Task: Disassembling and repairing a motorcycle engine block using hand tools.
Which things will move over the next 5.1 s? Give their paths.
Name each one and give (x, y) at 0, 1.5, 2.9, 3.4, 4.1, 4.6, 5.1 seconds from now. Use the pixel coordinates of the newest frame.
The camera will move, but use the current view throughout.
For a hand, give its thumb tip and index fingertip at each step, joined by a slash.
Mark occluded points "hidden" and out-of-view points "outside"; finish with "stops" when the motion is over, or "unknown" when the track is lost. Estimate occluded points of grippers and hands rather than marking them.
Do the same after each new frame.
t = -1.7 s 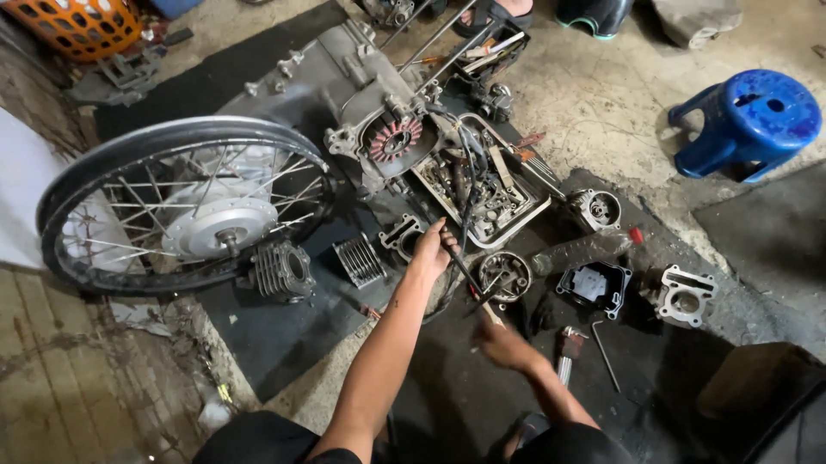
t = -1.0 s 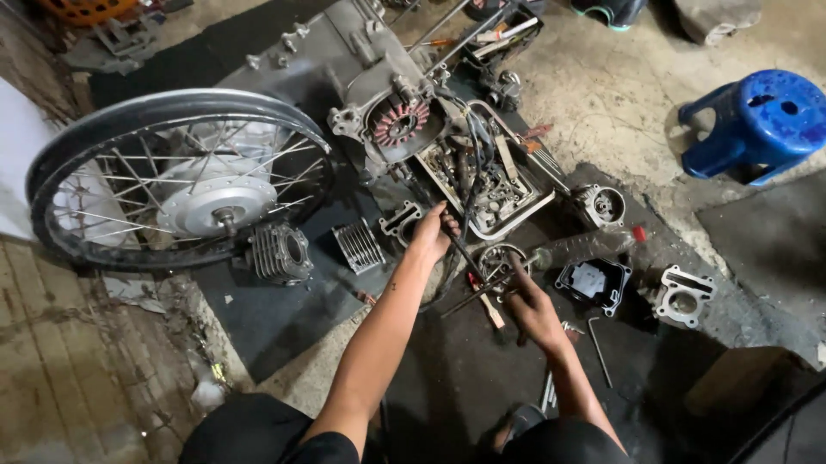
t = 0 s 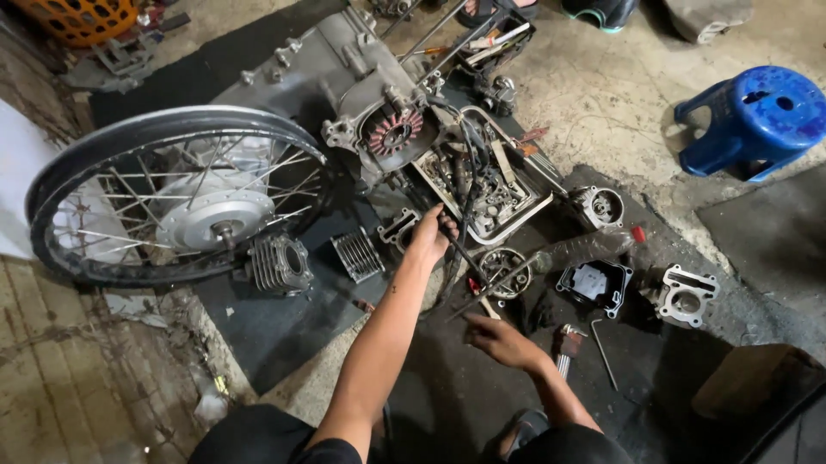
T-handle socket wrench: (460, 251) (454, 251) (450, 241) (455, 244) (458, 246) (468, 244) (482, 218)
left hand: (439, 203)/(439, 214) (435, 205)/(440, 216) (549, 246)/(536, 266) (555, 250)/(542, 268) (558, 254)/(542, 267) (443, 214)/(421, 217) (461, 173)/(449, 170)
right hand: (475, 342)/(461, 328) (472, 277)/(472, 295) (532, 350)/(527, 361) (545, 384)/(540, 395) (481, 280)/(479, 291) (498, 276)/(490, 294) (497, 256)/(493, 244)

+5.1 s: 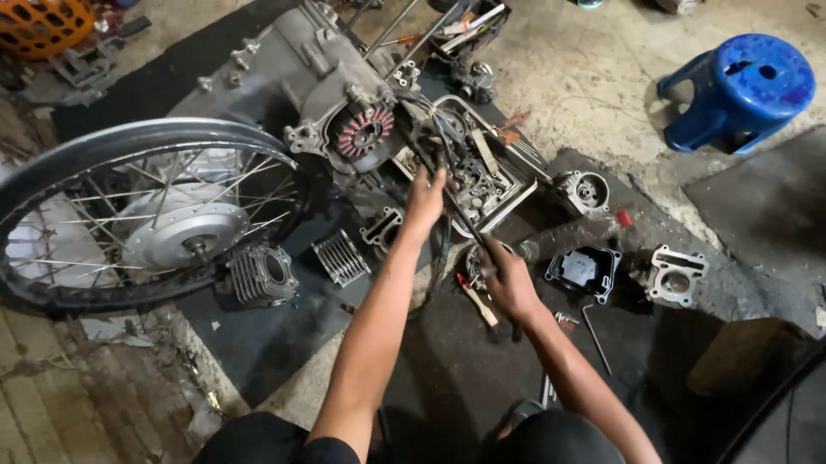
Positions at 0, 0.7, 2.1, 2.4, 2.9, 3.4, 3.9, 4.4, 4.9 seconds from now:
T-handle socket wrench: (465, 217) (464, 204) (467, 203) (463, 199) (462, 196) (461, 198) (455, 188) (443, 187) (447, 196)
left hand: (442, 170)/(430, 167) (448, 183)/(449, 166) (455, 163)/(428, 149) (443, 159)/(418, 143) (438, 159)/(417, 142) (441, 164)/(419, 147) (423, 251)/(463, 227) (428, 248)/(488, 284) (430, 190)/(433, 183)
right hand: (480, 256)/(476, 244) (473, 229)/(470, 215) (503, 267)/(498, 242) (495, 259)/(492, 234) (494, 257)/(492, 230) (497, 261)/(494, 236) (492, 255)/(493, 231) (483, 262)/(486, 231) (497, 266)/(492, 244)

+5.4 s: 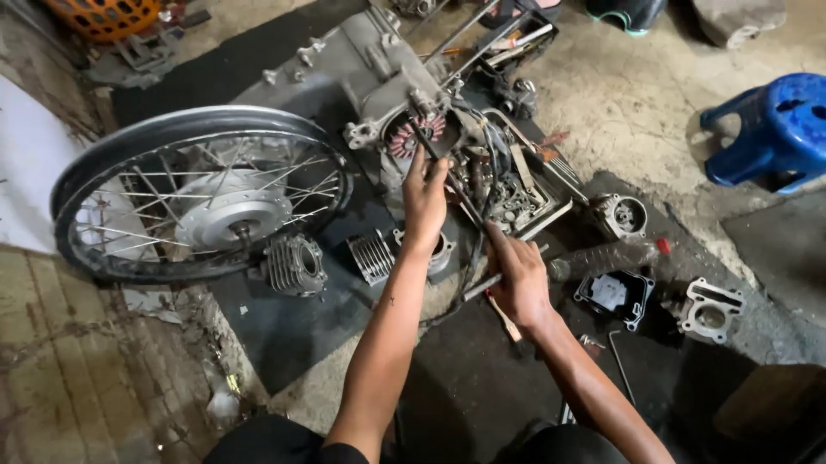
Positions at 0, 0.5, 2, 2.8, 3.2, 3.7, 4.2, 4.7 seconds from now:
T-handle socket wrench: (460, 195) (457, 192) (457, 175) (448, 166) (442, 169) (444, 176) (445, 218) (435, 224)
left hand: (441, 160)/(417, 146) (435, 157)/(417, 144) (415, 124)/(409, 122) (416, 187)/(434, 173) (455, 204)/(483, 204) (429, 183)/(445, 173) (413, 169)/(396, 161) (404, 173)/(387, 160)
right hand: (489, 247)/(485, 221) (481, 241)/(475, 217) (485, 234)/(482, 205) (476, 223)/(475, 196) (457, 234)/(463, 226) (472, 231)/(469, 202) (483, 282)/(480, 258) (471, 284)/(464, 263)

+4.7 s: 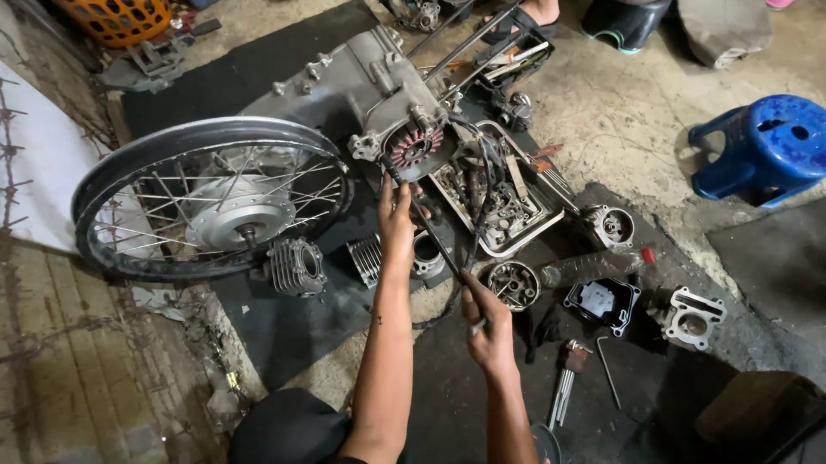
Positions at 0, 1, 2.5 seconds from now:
T-handle socket wrench: (432, 236) (431, 244) (461, 239)
left hand: (404, 186)/(387, 172) (402, 190)/(387, 177) (428, 209)/(418, 199)
right hand: (466, 295)/(460, 274) (458, 300)/(452, 276) (501, 305)/(496, 281)

